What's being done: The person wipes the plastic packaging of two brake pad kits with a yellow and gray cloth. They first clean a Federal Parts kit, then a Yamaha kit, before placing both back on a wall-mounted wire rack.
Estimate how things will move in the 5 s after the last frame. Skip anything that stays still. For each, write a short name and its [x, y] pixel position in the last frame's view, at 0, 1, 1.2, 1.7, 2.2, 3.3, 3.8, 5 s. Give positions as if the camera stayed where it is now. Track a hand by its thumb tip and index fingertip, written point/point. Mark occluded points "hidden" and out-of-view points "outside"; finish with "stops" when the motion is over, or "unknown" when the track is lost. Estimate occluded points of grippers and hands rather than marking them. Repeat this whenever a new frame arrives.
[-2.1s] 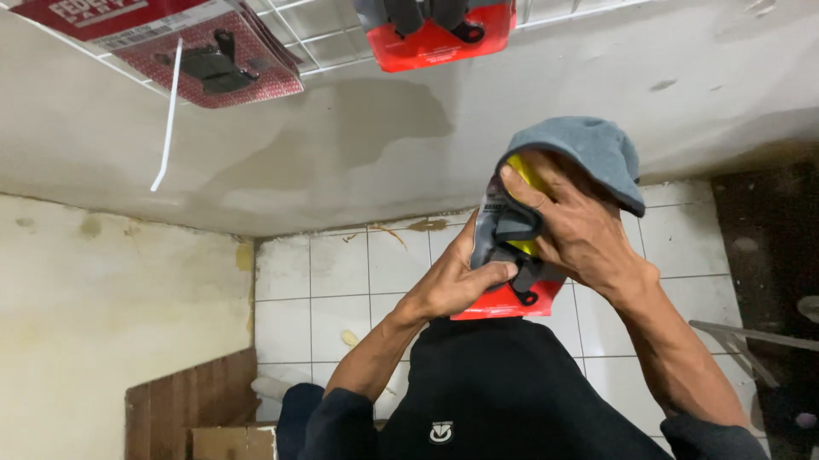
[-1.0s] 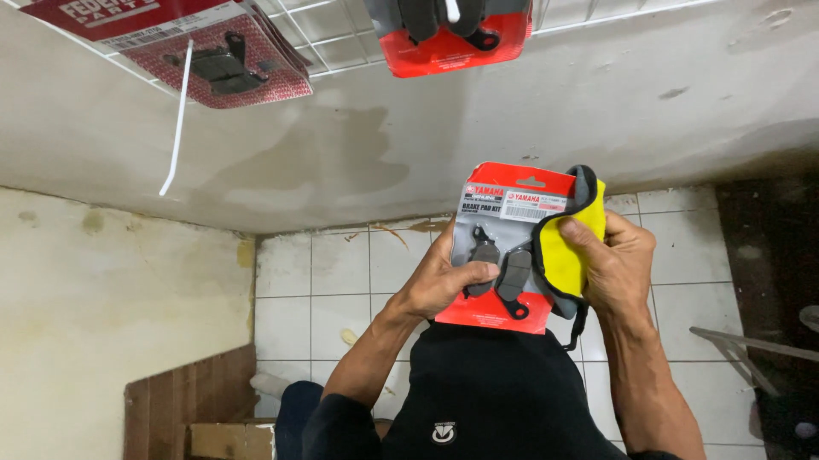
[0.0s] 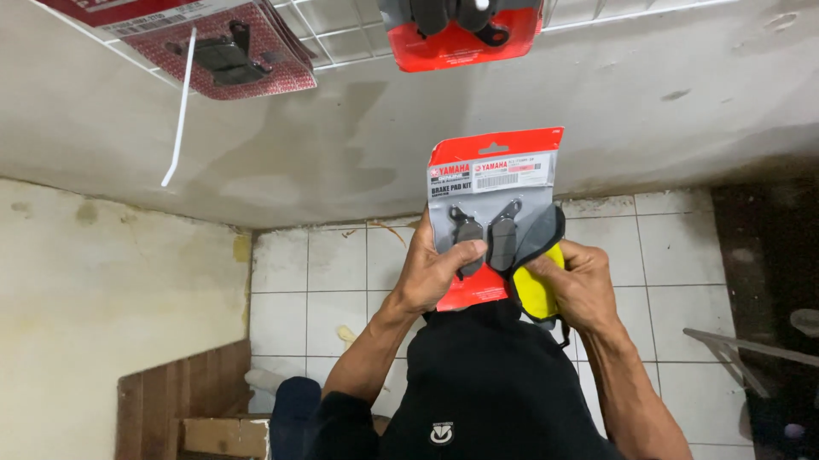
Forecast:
red Yamaha brake pad kit package: [493, 217] [536, 224] [504, 206] [505, 225] [499, 241] [524, 240] [535, 270] [536, 263]
yellow and gray cloth: [539, 271] [561, 222] [548, 255] [560, 244] [582, 232] [558, 309] [591, 322] [591, 308]
left hand: [489, 243]/[474, 221] [510, 269]/[520, 238] [498, 235]/[484, 208] [493, 253]/[484, 221] [490, 266]/[485, 227] [508, 267]/[503, 229] [477, 206]/[494, 197] [467, 228]/[492, 189]
right hand: [530, 255]/[534, 262] [546, 251]/[554, 246] [531, 257]/[538, 250] [552, 215]/[557, 210] [590, 202]/[593, 222] [555, 285]/[554, 289] [584, 310]/[578, 311] [586, 298]/[580, 298]

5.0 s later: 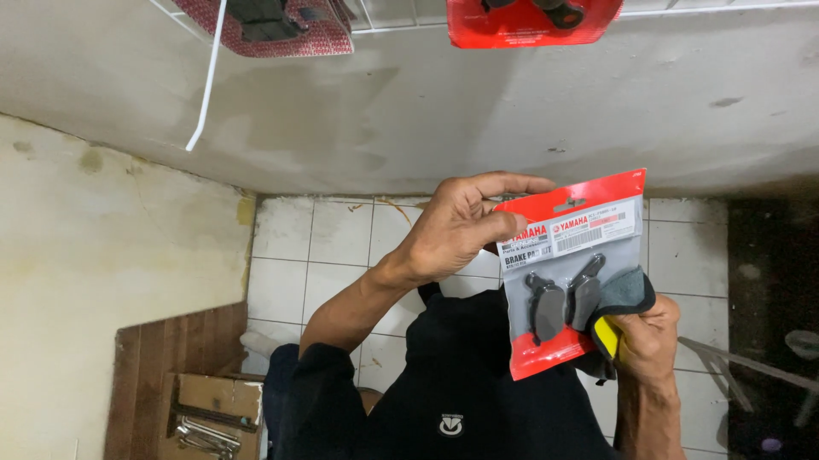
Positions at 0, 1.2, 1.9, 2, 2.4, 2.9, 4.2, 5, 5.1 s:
red Yamaha brake pad kit package: [572, 271] [581, 256] [581, 256] [584, 256] [591, 303] [603, 303] [580, 244] [614, 235] [616, 237]
yellow and gray cloth: [614, 319] [622, 310] [615, 312] [610, 315] [637, 255] [710, 285] [621, 307] [636, 307] [635, 309]
left hand: [514, 231]/[545, 190] [532, 234]/[547, 225] [526, 202]/[536, 197] [534, 216]/[543, 196] [504, 270]/[537, 262] [524, 267]/[534, 251] [532, 217]/[544, 206] [546, 257]/[555, 252] [546, 245]/[541, 260]
right hand: [610, 308]/[605, 308] [621, 303]/[618, 308] [613, 303]/[607, 302] [609, 299]/[603, 299] [635, 299]/[640, 302] [665, 303]/[676, 331] [623, 294]/[623, 295] [640, 293]/[642, 298] [640, 294]/[639, 300]

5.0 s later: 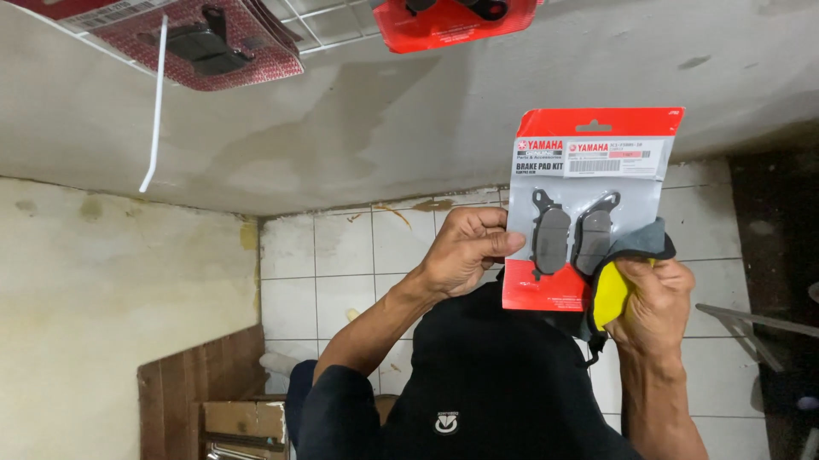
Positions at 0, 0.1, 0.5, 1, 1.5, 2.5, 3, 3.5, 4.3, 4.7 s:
red Yamaha brake pad kit package: [585, 210] [586, 211] [575, 221] [558, 224] [542, 228] [539, 230] [559, 219] [562, 217] [537, 172] [536, 170]
yellow and gray cloth: [621, 279] [620, 280] [617, 285] [600, 287] [591, 285] [588, 284] [594, 280] [599, 253] [589, 256] [596, 249]
left hand: [517, 241]/[526, 235] [514, 229]/[512, 245] [502, 198]/[507, 214] [503, 192]/[518, 188] [502, 205]/[516, 191] [504, 204]/[506, 197] [529, 211]/[529, 209] [548, 262]/[534, 257] [550, 215]/[536, 209] [548, 211]/[535, 193]
right hand: [624, 264]/[624, 268] [624, 265]/[622, 271] [618, 269]/[616, 268] [600, 269]/[597, 266] [590, 264]/[585, 267] [586, 263]/[590, 270] [595, 260]/[599, 261] [597, 222]/[601, 220] [597, 232]/[600, 233] [615, 225]/[620, 221]

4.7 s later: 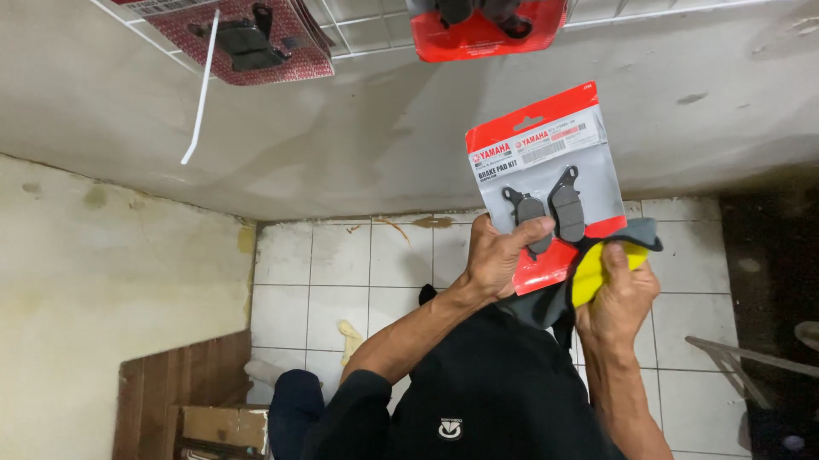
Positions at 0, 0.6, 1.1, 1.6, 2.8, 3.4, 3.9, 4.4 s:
red Yamaha brake pad kit package: [545, 188] [546, 177] [543, 174] [519, 160] [522, 179] [564, 231] [553, 232] [539, 214]
yellow and gray cloth: [595, 268] [582, 262] [638, 256] [546, 270] [629, 246] [634, 216] [602, 222] [598, 212]
left hand: [554, 226]/[542, 209] [558, 222]/[546, 209] [544, 224]/[542, 214] [545, 214]/[528, 200] [513, 227]/[514, 227] [533, 268]/[529, 269] [528, 270]/[523, 267] [522, 253]/[515, 253]
right hand: [615, 246]/[619, 244] [581, 249]/[584, 248] [691, 241]/[658, 218] [545, 253]/[556, 246] [639, 248]/[632, 249] [635, 206]/[633, 195] [583, 206]/[598, 196] [583, 208]/[587, 205]

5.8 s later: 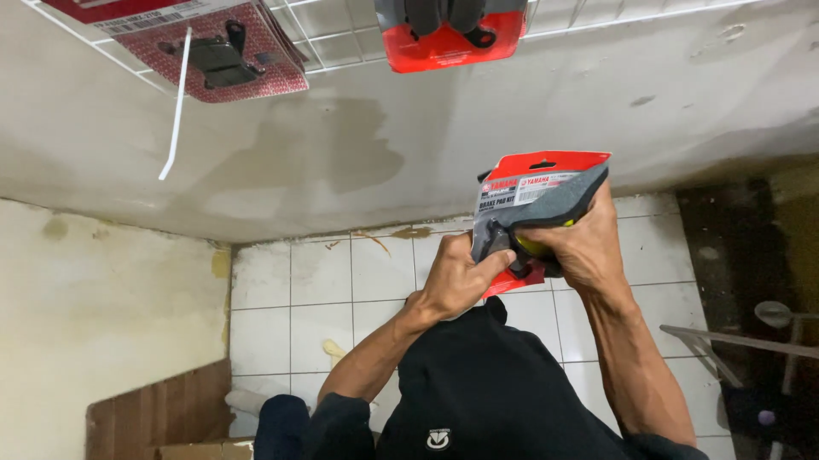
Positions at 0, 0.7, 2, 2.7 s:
red Yamaha brake pad kit package: [527, 220] [504, 212] [515, 225] [494, 165]
yellow and gray cloth: [553, 220] [557, 232] [591, 194] [554, 255]
left hand: [505, 258]/[498, 270] [498, 251]/[486, 261] [501, 265]/[497, 263] [502, 211]/[492, 209]
right hand: [508, 233]/[558, 183] [527, 218]/[544, 208] [580, 161]/[589, 162] [548, 217]/[557, 218]

